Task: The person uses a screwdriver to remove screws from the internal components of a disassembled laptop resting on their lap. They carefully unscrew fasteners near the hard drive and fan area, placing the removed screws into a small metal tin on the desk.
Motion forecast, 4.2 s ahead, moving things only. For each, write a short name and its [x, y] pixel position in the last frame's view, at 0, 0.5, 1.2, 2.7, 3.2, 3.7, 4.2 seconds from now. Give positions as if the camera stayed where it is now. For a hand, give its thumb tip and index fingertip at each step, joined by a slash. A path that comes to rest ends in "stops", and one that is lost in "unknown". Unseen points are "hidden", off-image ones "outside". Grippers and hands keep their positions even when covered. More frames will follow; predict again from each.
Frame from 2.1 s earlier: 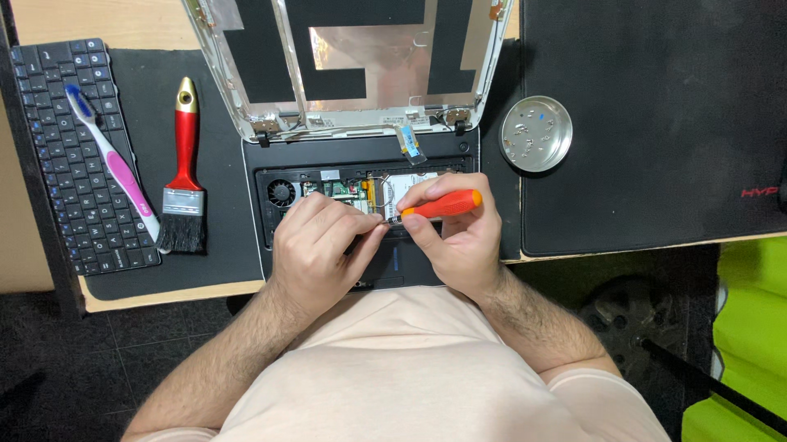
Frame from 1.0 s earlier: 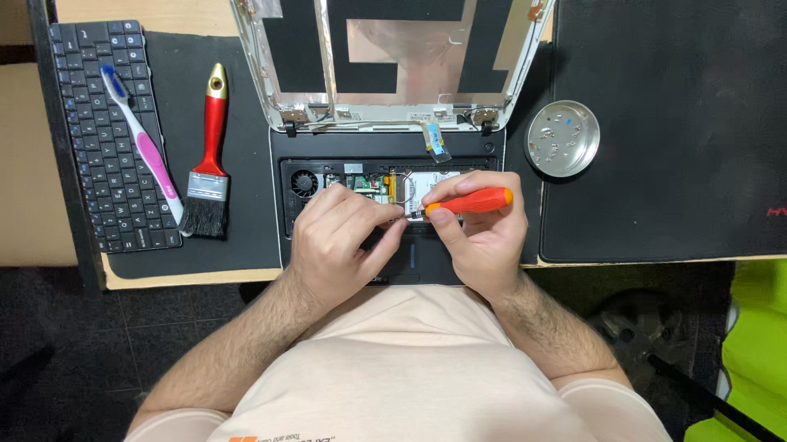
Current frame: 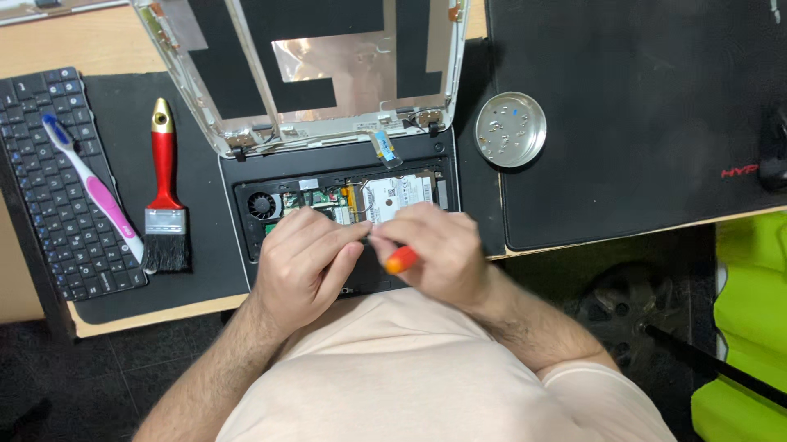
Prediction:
orange and red screwdriver: [400, 259] [578, 167] [595, 152] [561, 125] [565, 124] [579, 123] [652, 142]
left hand: [356, 240]/[371, 228] [370, 238]/[377, 235] [369, 240]/[374, 239] [375, 248]/[377, 249] stops
right hand: [371, 246]/[375, 236] [565, 157]/[567, 154] [578, 133]/[602, 118] [545, 115]/[574, 111] [552, 110]/[578, 110] [569, 110]/[595, 111] [677, 129]/[670, 132]

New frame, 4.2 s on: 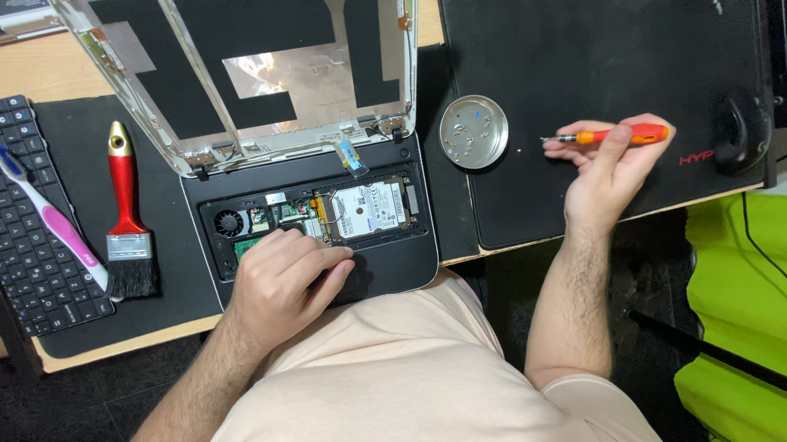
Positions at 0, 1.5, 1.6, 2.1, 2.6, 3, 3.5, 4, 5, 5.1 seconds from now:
orange and red screwdriver: [609, 136] [589, 136] [586, 133] [610, 111] [550, 118] [535, 120] [533, 117] [539, 108] stops
right hand: [629, 122]/[624, 126] [547, 146]/[568, 136] [545, 140]/[566, 131] [566, 112]/[590, 103] [501, 115]/[553, 103] [495, 119]/[535, 109] [493, 117]/[529, 106] [497, 110]/[538, 101] stops

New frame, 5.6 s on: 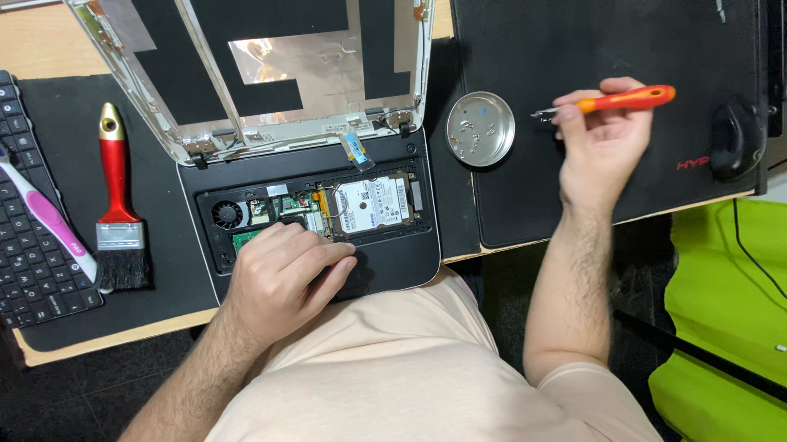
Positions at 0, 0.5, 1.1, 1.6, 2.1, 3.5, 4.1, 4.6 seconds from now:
orange and red screwdriver: [612, 101] [643, 111] [621, 133] [538, 147] [532, 147] [569, 142] [535, 133] [615, 128]
right hand: [563, 101]/[606, 89] [605, 104]/[633, 102] [573, 123]/[617, 120] [503, 142]/[536, 136] [496, 142]/[526, 138] [545, 133]/[560, 130] [496, 126]/[523, 127] [594, 114]/[620, 117]

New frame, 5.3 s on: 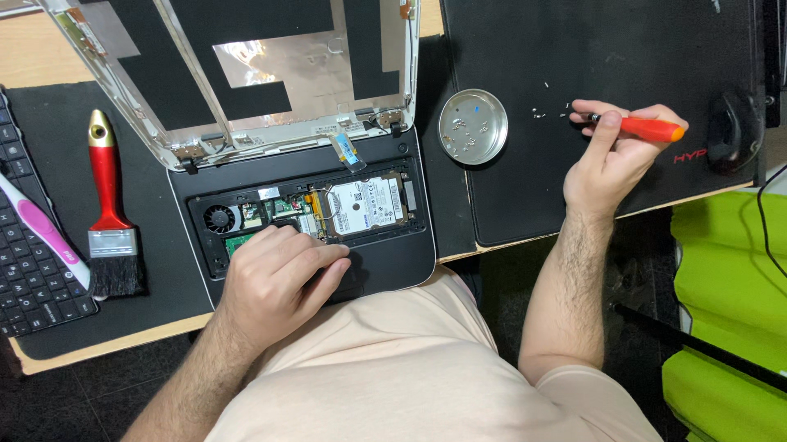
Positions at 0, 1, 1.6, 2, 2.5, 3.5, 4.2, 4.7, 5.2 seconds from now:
orange and red screwdriver: [633, 125] [538, 132] [556, 130] [642, 119] [625, 130] [546, 134] [401, 223] [385, 237] [387, 244]
left hand: [345, 256]/[340, 257] [341, 255]/[345, 258] [341, 255]/[346, 257] [344, 256]/[341, 256] [345, 255]/[340, 256] [342, 257]/[347, 259] [336, 262]/[323, 249] [331, 251]/[328, 250] [335, 255]/[328, 253]
right hand: [620, 110]/[630, 117] [498, 123]/[528, 124] [522, 123]/[553, 121] [623, 105]/[643, 110] [605, 114]/[623, 121] [519, 122]/[539, 123] [377, 230]/[406, 209] [359, 245]/[384, 226] [362, 249]/[387, 232]

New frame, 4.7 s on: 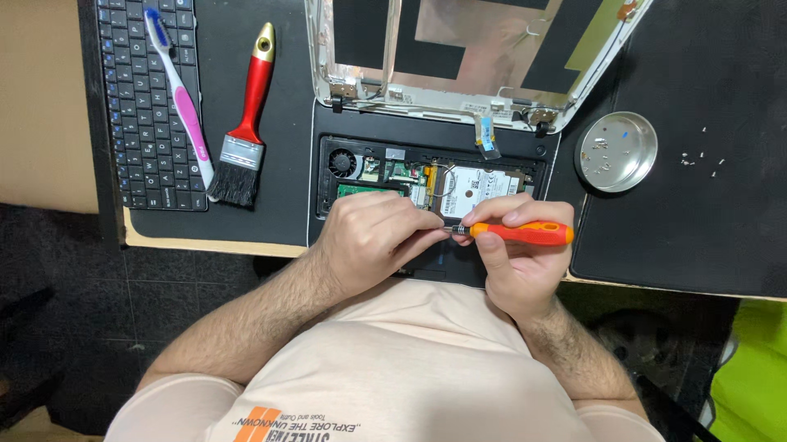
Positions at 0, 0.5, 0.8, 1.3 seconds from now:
left hand: [444, 227]/[442, 225] [447, 232]/[442, 228] [450, 237]/[443, 222] [409, 247]/[394, 239]

